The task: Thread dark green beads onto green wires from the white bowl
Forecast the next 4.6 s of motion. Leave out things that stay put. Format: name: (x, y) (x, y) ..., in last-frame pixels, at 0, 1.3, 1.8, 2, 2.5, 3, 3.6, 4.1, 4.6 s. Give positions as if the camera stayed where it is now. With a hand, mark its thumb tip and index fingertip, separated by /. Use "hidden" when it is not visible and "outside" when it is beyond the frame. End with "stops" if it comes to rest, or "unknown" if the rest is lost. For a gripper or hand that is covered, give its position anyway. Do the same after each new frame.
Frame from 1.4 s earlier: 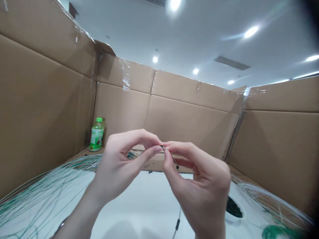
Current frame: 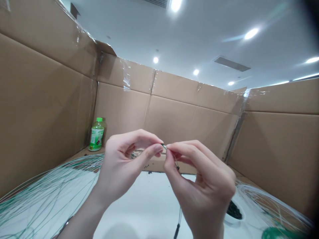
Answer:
green wire with threaded beads: (178, 224) outside outside outside outside outside (199, 204) (200, 208) (195, 207)
left hand: (159, 147)/(163, 150) (186, 168)/(185, 173) (197, 198)/(194, 199) (193, 204)/(191, 206) (195, 192)/(194, 195) (192, 157)/(183, 160) (185, 163)/(186, 159) (185, 165)/(190, 157) (183, 159)/(191, 156)
right hand: (172, 153)/(166, 157) (184, 173)/(183, 176) (211, 197)/(210, 198) (219, 204)/(218, 207) (218, 194)/(218, 199) (195, 161)/(196, 163) (189, 165)/(190, 169) (189, 168)/(191, 168) (189, 163)/(188, 163)

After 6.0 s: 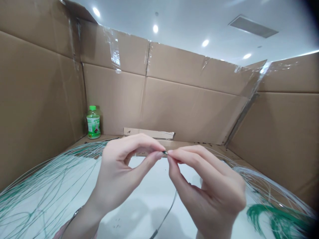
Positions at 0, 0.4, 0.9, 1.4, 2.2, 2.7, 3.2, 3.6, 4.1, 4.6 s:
green wire with threaded beads: (162, 223) (163, 226) (154, 222) (165, 235) outside outside outside outside outside outside
left hand: (159, 154)/(163, 154) (159, 152)/(163, 153) (159, 146)/(162, 150) (166, 142)/(165, 144) (190, 188)/(187, 183) (196, 198)/(195, 200) outside outside outside (145, 194)/(150, 198)
right hand: (176, 159)/(169, 163) (172, 157)/(168, 163) (170, 154)/(166, 155) (173, 146)/(170, 150) (250, 207)/(249, 208) (255, 220)/(254, 221) (220, 227)/(222, 232) outside (164, 216)/(165, 220) (154, 193)/(155, 197)

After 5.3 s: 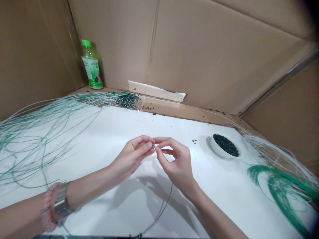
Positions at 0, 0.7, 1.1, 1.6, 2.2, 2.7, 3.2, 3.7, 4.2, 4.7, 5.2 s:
green wire with threaded beads: (152, 224) (152, 221) (151, 222) (149, 223) (149, 224) (148, 225) (148, 226) (141, 230) (141, 230) (141, 230) (138, 238)

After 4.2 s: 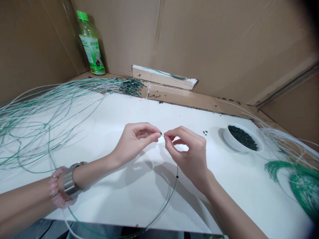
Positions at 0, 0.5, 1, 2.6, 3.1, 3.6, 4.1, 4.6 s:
green wire with threaded beads: (150, 226) (149, 226) (145, 232) (162, 185) (158, 183) (161, 186) (150, 224) (148, 220)
right hand: (169, 137)/(165, 140) (168, 136)/(163, 141) (163, 138)/(160, 140) (202, 113)/(197, 113) (195, 109)/(193, 111) (206, 114)/(199, 115) (176, 132)/(173, 133) (172, 134)/(169, 137)

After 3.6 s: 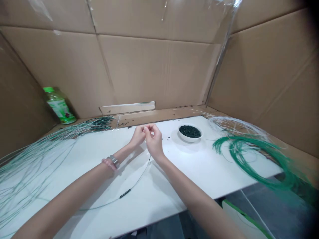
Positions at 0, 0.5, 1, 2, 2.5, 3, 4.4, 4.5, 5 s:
green wire with threaded beads: (125, 193) (110, 221) (107, 218) (108, 219) stops
left hand: (152, 129)/(152, 130) (120, 147)/(123, 144) (119, 150)/(121, 148) (121, 151)/(123, 150) (125, 153)/(124, 153) (123, 151)/(124, 150) (123, 151)/(123, 150) (122, 151)/(123, 150) (125, 152)/(125, 152)
right hand: (147, 128)/(145, 130) (126, 148)/(124, 149) (125, 150)/(123, 153) (126, 152)/(123, 155) stops

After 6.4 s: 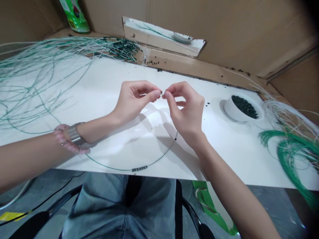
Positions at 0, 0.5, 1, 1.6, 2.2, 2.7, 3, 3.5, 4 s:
green wire with threaded beads: (140, 169) (139, 168) (139, 168) (139, 170) (144, 165) (153, 166) (153, 167) (144, 165) (138, 168)
left hand: (163, 93)/(161, 96) (162, 93)/(163, 94) (162, 96)/(163, 97) (160, 97)/(160, 101) (171, 76)/(169, 86) (186, 81)/(169, 87) (194, 81)/(181, 93) (163, 88)/(160, 91) (162, 94)/(161, 94)
right hand: (167, 93)/(167, 97) (170, 96)/(166, 100) (167, 97)/(162, 102) (164, 102)/(164, 105) (173, 90)/(174, 93) (184, 77)/(187, 80) (189, 76)/(186, 82) (175, 87)/(173, 91) (164, 98)/(165, 99)

